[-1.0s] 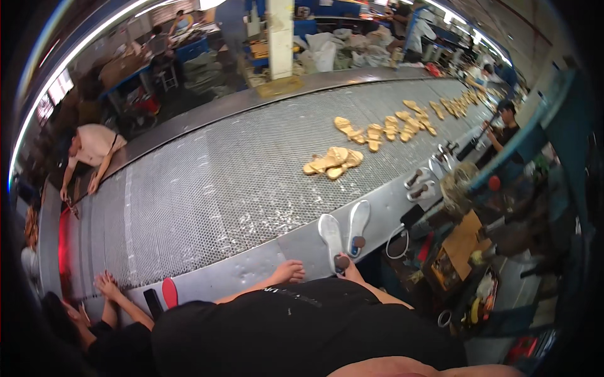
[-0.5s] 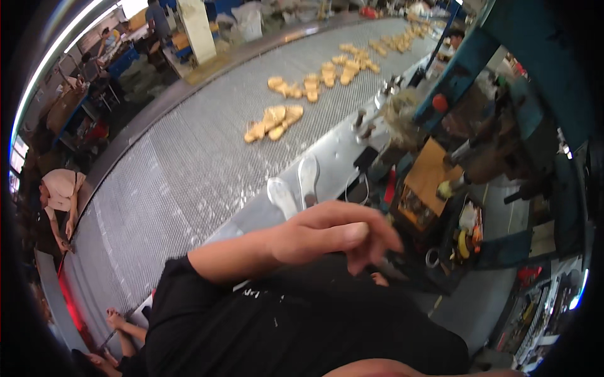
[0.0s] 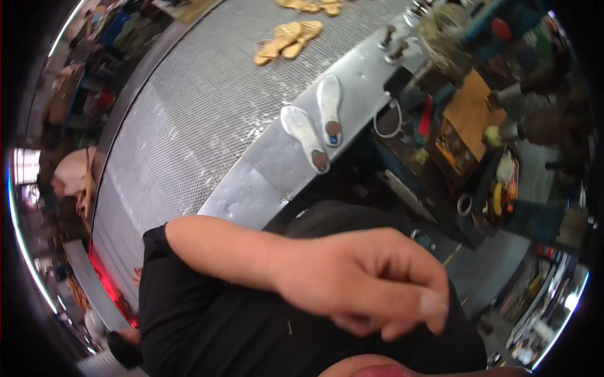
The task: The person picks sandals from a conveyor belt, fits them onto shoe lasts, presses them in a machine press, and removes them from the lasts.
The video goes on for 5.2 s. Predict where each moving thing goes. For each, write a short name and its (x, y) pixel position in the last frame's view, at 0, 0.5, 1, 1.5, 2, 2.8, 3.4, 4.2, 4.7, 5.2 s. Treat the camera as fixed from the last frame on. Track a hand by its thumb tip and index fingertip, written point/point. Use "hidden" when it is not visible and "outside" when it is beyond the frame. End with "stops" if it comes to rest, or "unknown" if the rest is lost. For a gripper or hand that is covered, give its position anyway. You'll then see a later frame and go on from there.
left hand: (435, 289)/(427, 321) (320, 216)/(320, 223) (346, 289)/(352, 290) (367, 301)/(369, 300) (344, 272)/(340, 268) unknown
right hand: (396, 244)/(399, 239) (393, 198)/(387, 189) (366, 203)/(360, 199) (388, 224)/(383, 217) (410, 224)/(404, 215) (390, 190)/(382, 178) (334, 144)/(323, 116) (404, 240)/(404, 228) (396, 239)/(397, 230) (383, 231)/(384, 224)

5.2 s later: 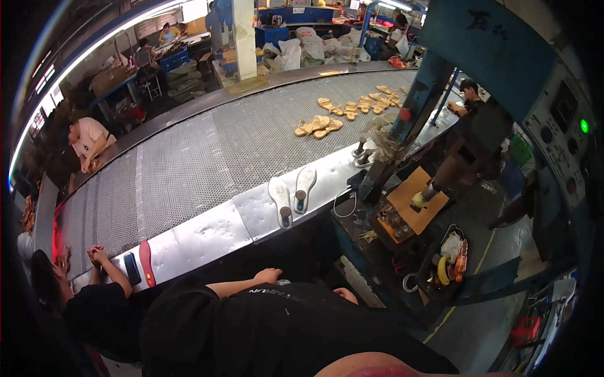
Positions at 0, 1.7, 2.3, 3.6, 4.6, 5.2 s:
left hand: (277, 283)/(281, 274) (234, 210)/(225, 204) (233, 210)/(224, 205) (229, 214)/(221, 207) unknown
right hand: (332, 297)/(334, 292) (392, 222)/(407, 214) unknown

